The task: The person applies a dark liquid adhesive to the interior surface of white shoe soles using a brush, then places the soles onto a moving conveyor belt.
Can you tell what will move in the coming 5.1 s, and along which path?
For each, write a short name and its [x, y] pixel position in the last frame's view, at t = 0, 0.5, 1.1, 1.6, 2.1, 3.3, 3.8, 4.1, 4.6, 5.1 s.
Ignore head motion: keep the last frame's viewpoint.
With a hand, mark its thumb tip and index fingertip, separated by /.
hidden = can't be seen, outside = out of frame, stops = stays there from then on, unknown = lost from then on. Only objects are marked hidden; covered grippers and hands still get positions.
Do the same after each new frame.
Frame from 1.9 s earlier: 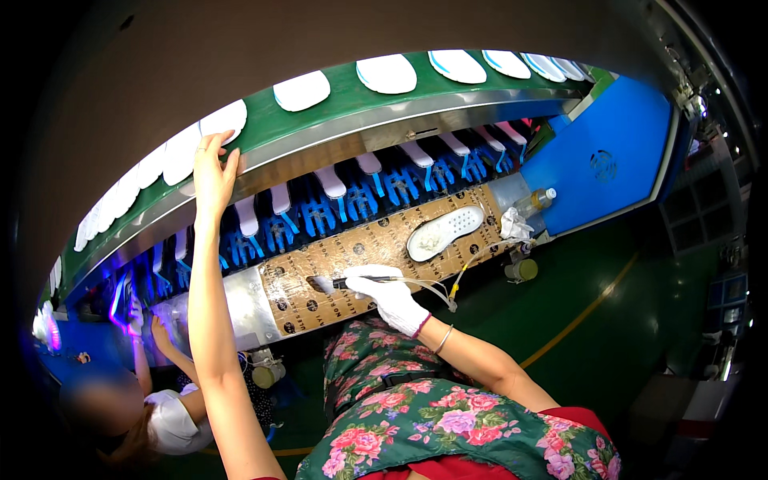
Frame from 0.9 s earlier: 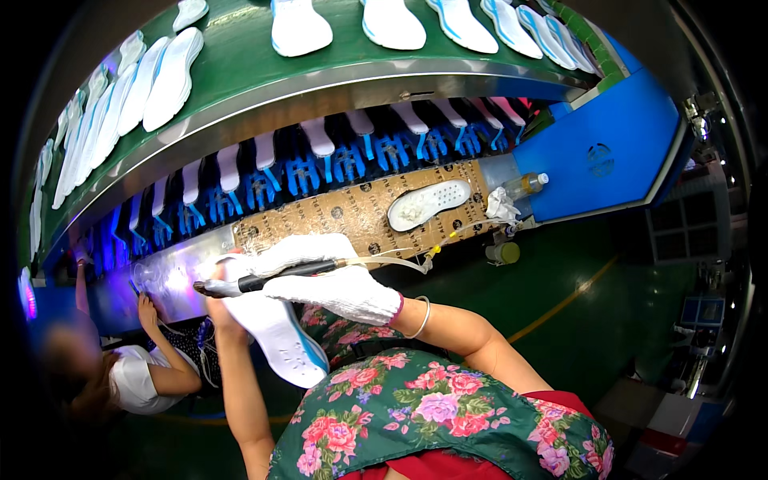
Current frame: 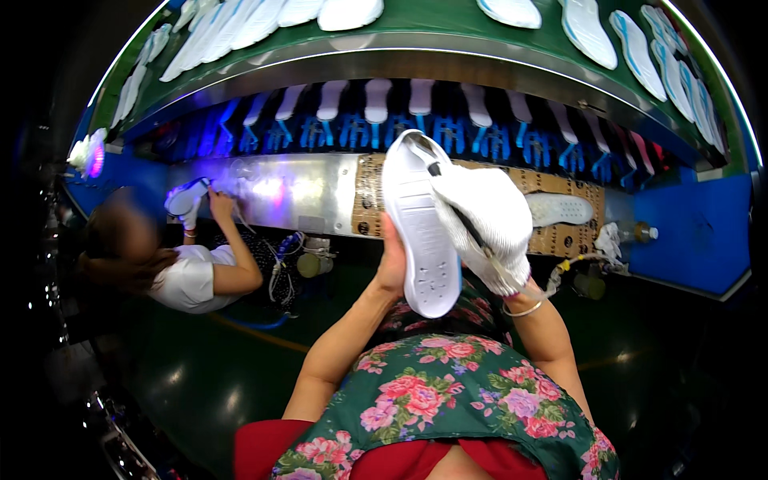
black-handled glue brush with tube: [439, 178] [385, 219] [381, 215] [357, 246] [366, 241] [405, 255] [396, 244] [464, 184] [443, 209] [430, 195]
white shoe sole with blue stripe: [422, 224] [396, 216] [361, 195] [327, 171] [336, 163] [426, 213] [424, 208] [427, 191] [419, 199] [410, 189]
left hand: [374, 208]/[439, 196] [346, 203]/[410, 185] [305, 192]/[377, 167] [280, 183]/[362, 162] [282, 169]/[364, 149] [449, 180]/[439, 196] [443, 180]/[432, 191] [415, 163]/[449, 177] [390, 181]/[424, 178] [365, 198]/[420, 177]
right hand: [448, 207]/[441, 187] [412, 242]/[404, 225] [400, 244]/[388, 229] [382, 266]/[372, 251] [381, 267]/[373, 255] [404, 269]/[396, 255] [427, 255]/[423, 243] [476, 193]/[475, 181] [459, 217]/[458, 206] [445, 217]/[447, 198]

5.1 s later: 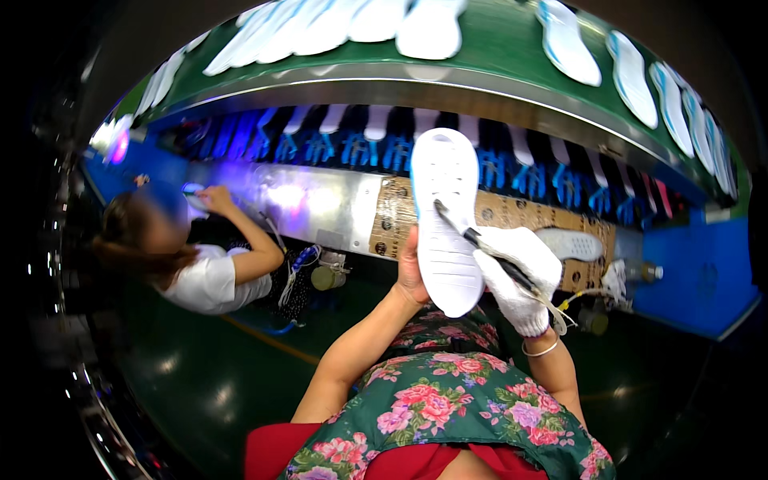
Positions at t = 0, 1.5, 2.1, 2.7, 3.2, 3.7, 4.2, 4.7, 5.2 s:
black-handled glue brush with tube: [470, 234] [432, 218] [427, 229] [421, 261] [418, 254] [393, 278] [451, 206] [489, 250] [481, 256]
white shoe sole with blue stripe: [446, 222] [415, 184] [401, 178] [434, 177] [465, 193] [454, 188] [420, 193] [414, 187] [523, 54]
left hand: [405, 227]/[455, 211] [374, 200]/[437, 179] [354, 190]/[421, 168] [365, 175]/[444, 170] [385, 163]/[458, 178] [375, 160]/[456, 175] [380, 178]/[439, 185] [333, 196]/[426, 183] [495, 53]/[533, 63]
right hand: [481, 255]/[486, 239] [440, 251]/[440, 235] [436, 261]/[434, 246] [432, 278]/[431, 262] [431, 291]/[421, 276] [410, 299]/[407, 283] [460, 231]/[461, 215] [498, 264]/[499, 245] [489, 266]/[493, 255]

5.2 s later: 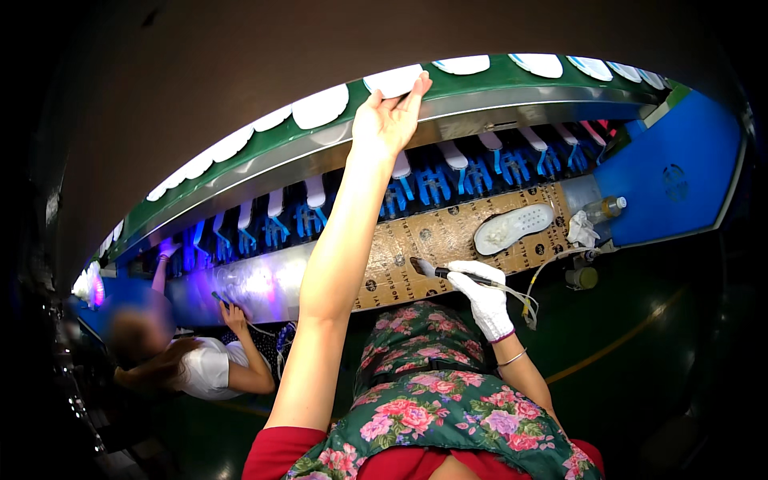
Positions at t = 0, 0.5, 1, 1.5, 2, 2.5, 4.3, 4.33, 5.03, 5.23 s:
black-handled glue brush with tube: [442, 272] [421, 280] [405, 277] [415, 272] [425, 241] [348, 300] [328, 292] [329, 284] [320, 306] [315, 326]
white shoe sole with blue stripe: [394, 80] [376, 72] stops
white shoe sole with blue stripe: [320, 107] [320, 107] [320, 107] [222, 129] [189, 242] [348, 338] [316, 286] [314, 285] [272, 266] [275, 266]
left hand: [376, 87]/[414, 78] [335, 85]/[336, 77] [309, 90]/[307, 83] [260, 132]/[249, 117] [201, 282]/[177, 269] [313, 278]/[338, 265] [284, 286]/[329, 251] [280, 286]/[326, 250] [251, 277]/[317, 255] [249, 273]/[310, 250]
right hand: [452, 278]/[453, 267] [435, 283]/[435, 273] [414, 283]/[414, 272] [427, 273]/[426, 263] [439, 238]/[432, 228] [367, 308]/[359, 290] [351, 311]/[336, 299] [352, 305]/[338, 292] [342, 333]/[324, 323] [339, 344]/[322, 336]

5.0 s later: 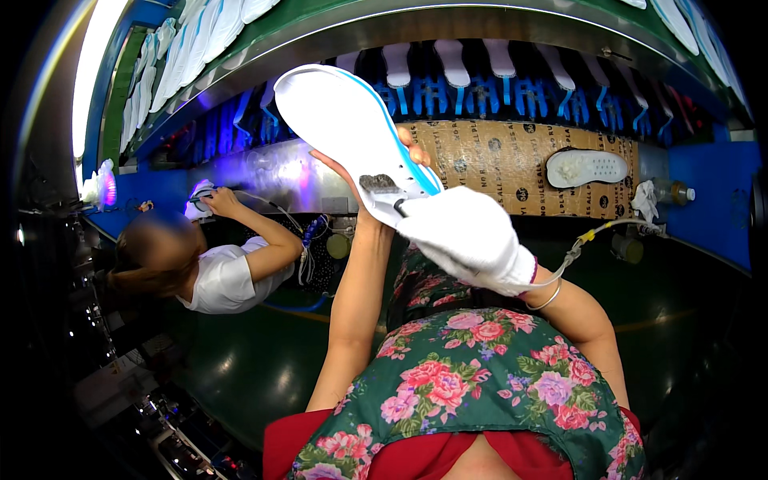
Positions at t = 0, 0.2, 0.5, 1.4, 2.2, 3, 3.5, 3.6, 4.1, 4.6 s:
black-handled glue brush with tube: [401, 205] [392, 230] [401, 224] [398, 231] [412, 243] [489, 156] [463, 166] [463, 168] [413, 174] [391, 167]
white shoe sole with blue stripe: [353, 144] [355, 145] [358, 139] [407, 130] [446, 191] [443, 161] [438, 155] [436, 165] [408, 160] [420, 150]
left hand: [306, 158]/[403, 140] [303, 154]/[392, 133] [306, 149]/[393, 126] [339, 112]/[436, 115] [474, 165]/[451, 171] [426, 145]/[460, 140] [408, 151]/[444, 140] [378, 150]/[429, 129] [358, 179]/[415, 140] [397, 187]/[446, 156]
right hand: [420, 243]/[406, 228] [417, 257]/[403, 246] [426, 247]/[415, 235] [421, 261]/[407, 251] [434, 255]/[427, 242] [508, 165]/[506, 152] [480, 178]/[481, 162] [481, 180]/[480, 166] [437, 192]/[433, 179] [427, 217]/[418, 176]

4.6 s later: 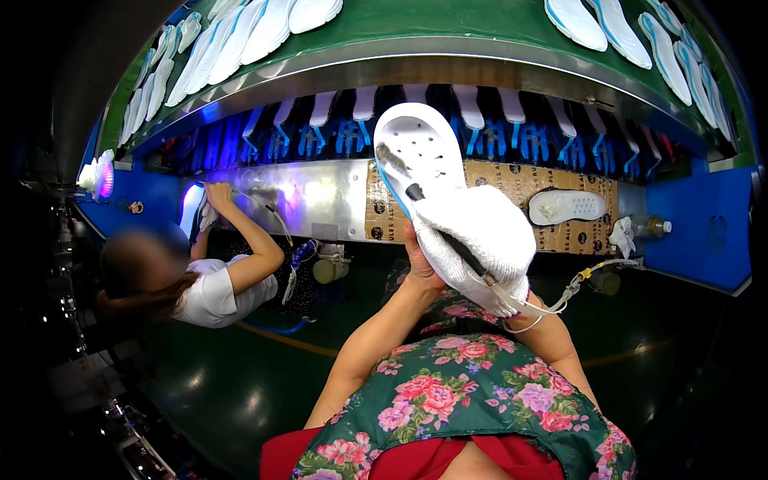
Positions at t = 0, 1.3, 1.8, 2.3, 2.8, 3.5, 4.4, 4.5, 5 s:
black-handled glue brush with tube: [414, 192] [407, 219] [410, 242] [404, 257] [409, 259] [399, 276] [411, 260] [431, 271] [524, 247]
white shoe sole with blue stripe: [430, 182] [391, 166] [378, 165] [393, 158] [415, 161] [443, 164] [412, 183] [410, 179] [490, 22]
left hand: [408, 214]/[451, 190] [352, 189]/[430, 160] [337, 184]/[411, 152] [328, 182]/[416, 152] [331, 168]/[434, 174] [362, 150]/[450, 152] [370, 178]/[429, 173] [353, 178]/[423, 170] outside/[498, 6]
right hand: [441, 240]/[439, 202] [420, 252]/[415, 234] [430, 266]/[424, 245] [422, 281]/[413, 275] [430, 280]/[426, 264] [420, 292]/[417, 277] [427, 279]/[423, 265] [452, 278]/[446, 260] [537, 252]/[538, 240]

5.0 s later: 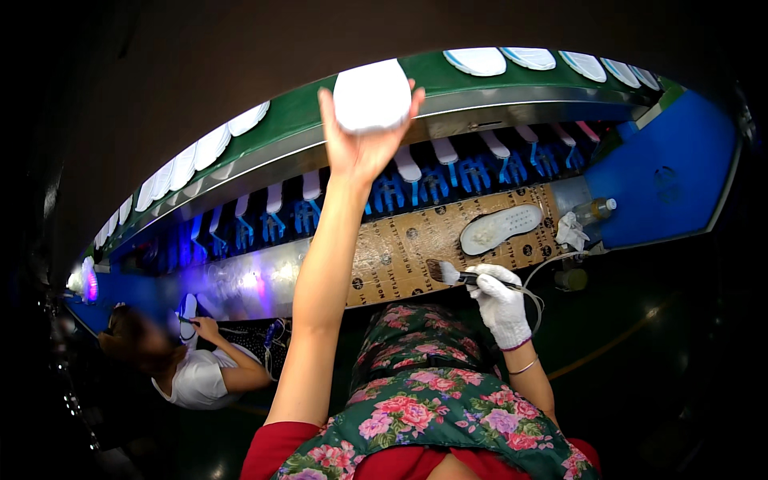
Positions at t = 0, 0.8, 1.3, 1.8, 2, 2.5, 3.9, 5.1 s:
black-handled glue brush with tube: [468, 278] [429, 267] [367, 287] [348, 286] [335, 269] [316, 271] [295, 320] [305, 320]
white shoe sole with blue stripe: [372, 96] [386, 64] [386, 64] [386, 64] [386, 64] [386, 64] [386, 64] hidden
white shoe sole with blue stripe: [248, 118] [236, 151] [301, 315] [354, 306] [335, 290] [330, 288] [262, 260] [316, 262]
left hand: [316, 93]/[383, 73] [209, 201]/[206, 195] [247, 262]/[252, 249] [314, 298]/[378, 293] [297, 285]/[360, 265] [295, 284]/[348, 255] [231, 274]/[290, 256] [295, 232]/[344, 239]
right hand: [482, 279]/[479, 268] [445, 267]/[441, 258] [385, 292]/[375, 276] [364, 295]/[360, 279] [353, 284]/[348, 267] [338, 286]/[328, 273] [317, 336]/[303, 327] [326, 342]/[311, 337]

